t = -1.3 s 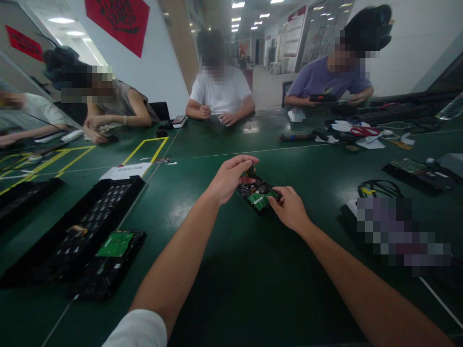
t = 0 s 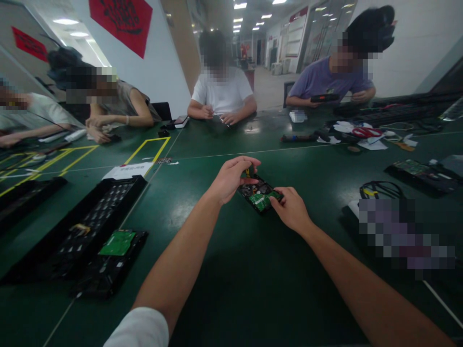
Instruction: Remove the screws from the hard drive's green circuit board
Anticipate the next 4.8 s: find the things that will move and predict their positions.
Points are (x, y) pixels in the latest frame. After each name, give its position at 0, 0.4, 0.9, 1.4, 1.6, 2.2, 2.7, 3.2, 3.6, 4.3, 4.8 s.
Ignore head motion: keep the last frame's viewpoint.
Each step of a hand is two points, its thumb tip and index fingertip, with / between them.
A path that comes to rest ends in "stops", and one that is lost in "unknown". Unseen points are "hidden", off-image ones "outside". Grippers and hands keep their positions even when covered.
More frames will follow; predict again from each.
left hand: (253, 161)/(259, 164) (256, 160)/(259, 164) (255, 161)/(259, 164) (255, 161)/(260, 167) (255, 161)/(257, 165) (255, 162)/(258, 166) (255, 165)/(261, 167) (253, 165)/(258, 170) (258, 166)/(258, 170) stops

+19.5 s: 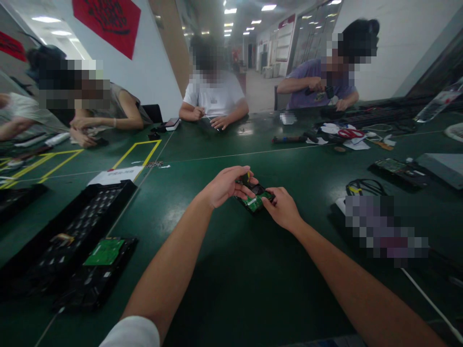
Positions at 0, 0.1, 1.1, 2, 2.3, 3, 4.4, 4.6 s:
left hand: (250, 166)/(254, 175) (247, 165)/(252, 175) (248, 170)/(253, 176) (254, 167)/(253, 180) (254, 169)/(250, 180) (252, 170)/(252, 184) (258, 185)/(252, 191) (254, 179)/(250, 188)

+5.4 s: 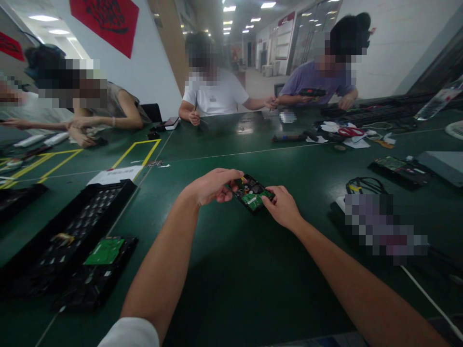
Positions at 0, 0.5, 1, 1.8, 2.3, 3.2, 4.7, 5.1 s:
left hand: (247, 173)/(246, 182) (246, 171)/(239, 184) (248, 173)/(249, 183) (250, 173)/(252, 182) (249, 170)/(243, 180) (250, 169)/(244, 181) (244, 163)/(249, 172) (250, 167)/(252, 174)
right hand: (264, 196)/(265, 189) (264, 196)/(265, 188) (265, 195)/(266, 188) (290, 199)/(281, 188) (287, 201)/(281, 197) (282, 198)/(280, 191) (281, 201)/(277, 191) (281, 201)/(276, 192)

